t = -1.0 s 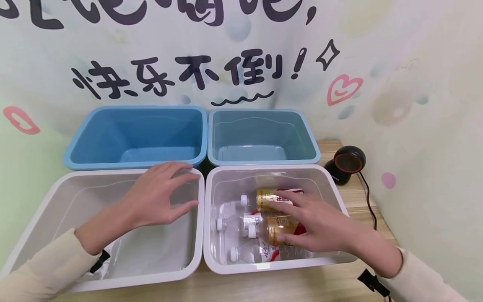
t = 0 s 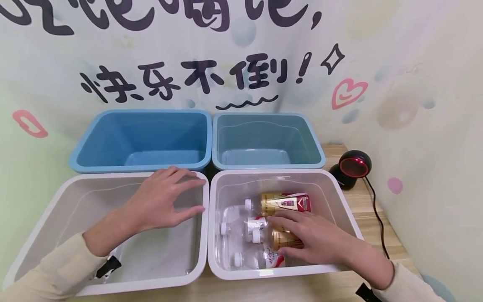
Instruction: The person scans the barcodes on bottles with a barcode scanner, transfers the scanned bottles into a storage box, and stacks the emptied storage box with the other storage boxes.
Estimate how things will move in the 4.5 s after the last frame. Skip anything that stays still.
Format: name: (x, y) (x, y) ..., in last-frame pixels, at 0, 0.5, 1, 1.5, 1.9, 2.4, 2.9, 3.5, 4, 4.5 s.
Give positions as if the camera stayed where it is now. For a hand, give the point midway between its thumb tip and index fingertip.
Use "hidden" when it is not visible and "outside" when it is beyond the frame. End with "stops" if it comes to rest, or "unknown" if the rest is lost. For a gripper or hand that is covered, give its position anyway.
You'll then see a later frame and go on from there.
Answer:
gold and red labeled drink bottle: (288, 237) (288, 237) (290, 231) (296, 213) (318, 206) (344, 198) (372, 190) (382, 191) (370, 197) (365, 199)
right hand: (271, 235) (271, 237) (274, 230) (287, 212) (310, 200) (343, 186) (378, 177) (394, 177) (377, 185) (369, 194)

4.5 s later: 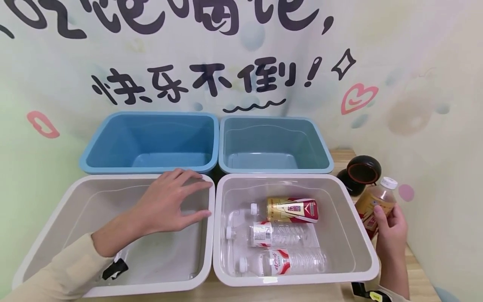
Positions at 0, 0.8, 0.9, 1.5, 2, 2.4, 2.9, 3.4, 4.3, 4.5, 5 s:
gold and red labeled drink bottle: (375, 206) (376, 208) (378, 207) (376, 206) (377, 208) (384, 211) stops

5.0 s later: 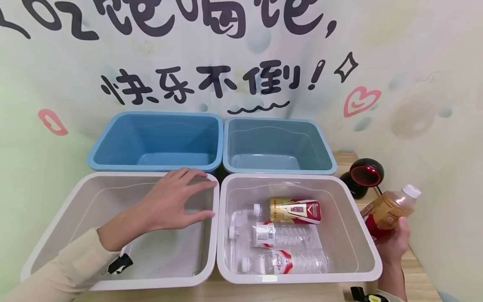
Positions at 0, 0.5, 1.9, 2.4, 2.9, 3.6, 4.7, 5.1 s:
gold and red labeled drink bottle: (389, 212) (390, 213) (395, 213) (393, 210) (390, 208) (393, 210) (391, 201) (385, 191)

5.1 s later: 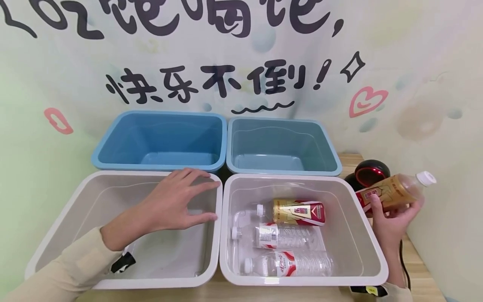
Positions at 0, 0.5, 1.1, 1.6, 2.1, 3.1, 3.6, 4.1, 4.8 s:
gold and red labeled drink bottle: (392, 193) (393, 194) (388, 189) (382, 180) (381, 171) (350, 137) (316, 131) (296, 130) (285, 131)
right hand: (391, 193) (391, 194) (384, 190) (378, 182) (383, 171) (350, 139) (315, 135) (298, 134) (288, 134)

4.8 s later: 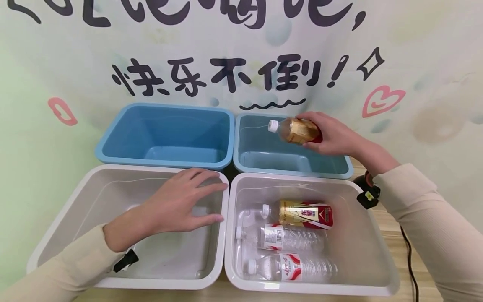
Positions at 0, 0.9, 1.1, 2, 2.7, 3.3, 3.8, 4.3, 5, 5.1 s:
gold and red labeled drink bottle: (297, 131) (282, 159) stops
right hand: (299, 133) (297, 146) (295, 151) (277, 198) (257, 236) (254, 241) (256, 242) (255, 241) (258, 233) (258, 230)

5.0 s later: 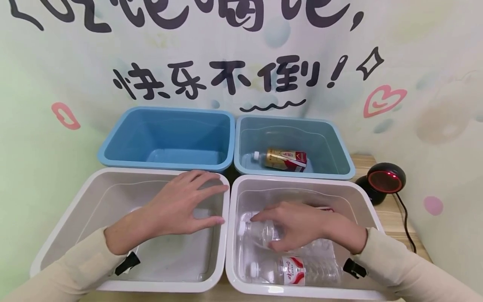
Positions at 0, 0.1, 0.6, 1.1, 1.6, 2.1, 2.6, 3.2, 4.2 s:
clear water bottle with red and white label: (285, 236) (287, 234) (291, 229) (298, 219) (328, 198) (375, 195) (401, 195) (416, 199) (413, 212)
right hand: (258, 234) (259, 232) (267, 221) (276, 212) (308, 193) (359, 182) (389, 178) (425, 178) (417, 203)

